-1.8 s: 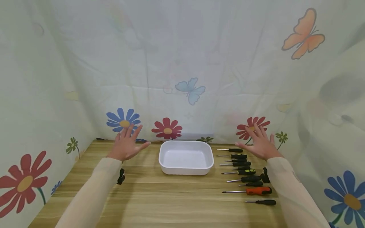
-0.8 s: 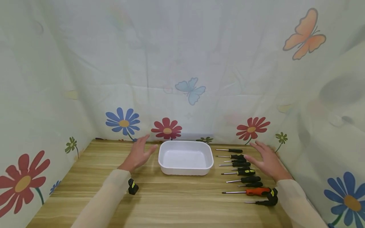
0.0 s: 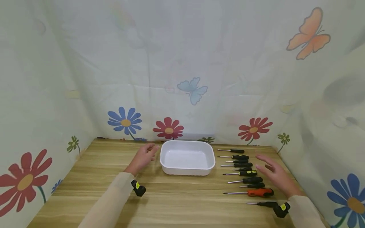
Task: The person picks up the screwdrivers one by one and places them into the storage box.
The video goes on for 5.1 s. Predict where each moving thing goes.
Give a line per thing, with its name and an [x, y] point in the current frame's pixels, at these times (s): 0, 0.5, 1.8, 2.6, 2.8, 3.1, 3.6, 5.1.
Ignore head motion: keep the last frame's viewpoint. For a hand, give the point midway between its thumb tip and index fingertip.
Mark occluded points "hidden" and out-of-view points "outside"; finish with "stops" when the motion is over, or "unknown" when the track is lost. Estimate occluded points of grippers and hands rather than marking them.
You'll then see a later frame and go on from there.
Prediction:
small black screwdriver: [263, 204] [263, 204] [263, 204] [263, 203] [263, 203] [263, 203] [262, 203] [260, 195]
left hand: [154, 144] [158, 148] [159, 152] stops
right hand: [250, 159] [253, 169] [263, 186] [262, 196] [263, 198] [263, 200] [263, 202] [260, 195]

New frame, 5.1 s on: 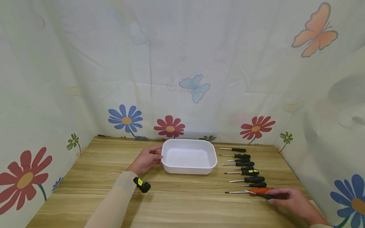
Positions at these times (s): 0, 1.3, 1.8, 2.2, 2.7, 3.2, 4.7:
small black screwdriver: [262, 195] [250, 174] [245, 167] [239, 160] [232, 156] [224, 153] [205, 148]
right hand: [262, 195] [250, 173] [244, 165] [238, 159] [232, 155] [225, 151] [206, 147]

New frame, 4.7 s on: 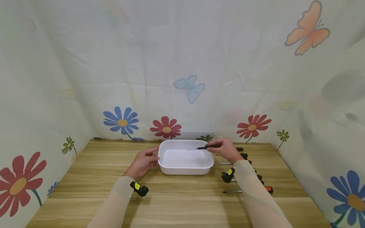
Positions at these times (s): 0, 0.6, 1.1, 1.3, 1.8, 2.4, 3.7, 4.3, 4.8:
small black screwdriver: [202, 148] [197, 145] [194, 145] [193, 143] [190, 144] [189, 146] [186, 152] stops
right hand: [202, 147] [197, 144] [194, 144] [193, 143] [189, 142] [188, 142] [189, 150] stops

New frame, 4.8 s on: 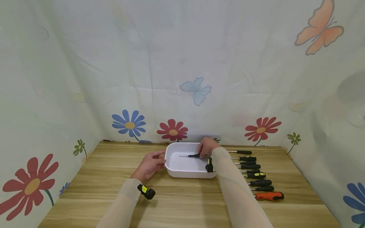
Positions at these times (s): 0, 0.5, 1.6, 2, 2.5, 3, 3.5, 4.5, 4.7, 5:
right hand: [196, 154] [196, 155] [199, 149] [201, 148] [206, 148] [209, 151] [212, 154] [230, 168] [234, 172] [242, 176]

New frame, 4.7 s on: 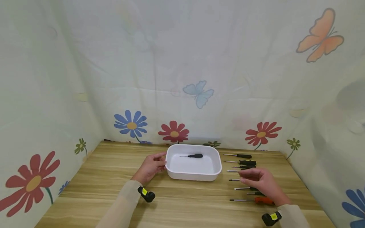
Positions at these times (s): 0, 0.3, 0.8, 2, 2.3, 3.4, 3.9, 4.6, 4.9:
orange-handled screwdriver: [258, 200] [258, 200] [258, 200] [258, 200] [259, 200] [258, 201] [257, 201] [255, 189] [251, 185]
right hand: [235, 174] [242, 179] [251, 185] [264, 194] [265, 196] [264, 200] [263, 199] [262, 188] [258, 183]

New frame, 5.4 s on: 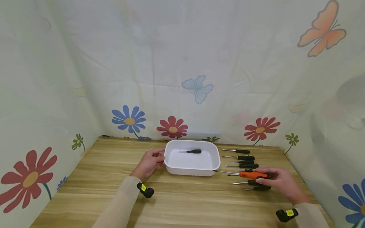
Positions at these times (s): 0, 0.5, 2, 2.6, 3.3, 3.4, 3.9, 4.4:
orange-handled screwdriver: [243, 174] [236, 169] [217, 152] [210, 150] [203, 150] [202, 150] [198, 150] [196, 150]
right hand: [249, 173] [243, 168] [223, 152] [216, 148] [207, 147] [206, 147] [201, 147] [199, 147]

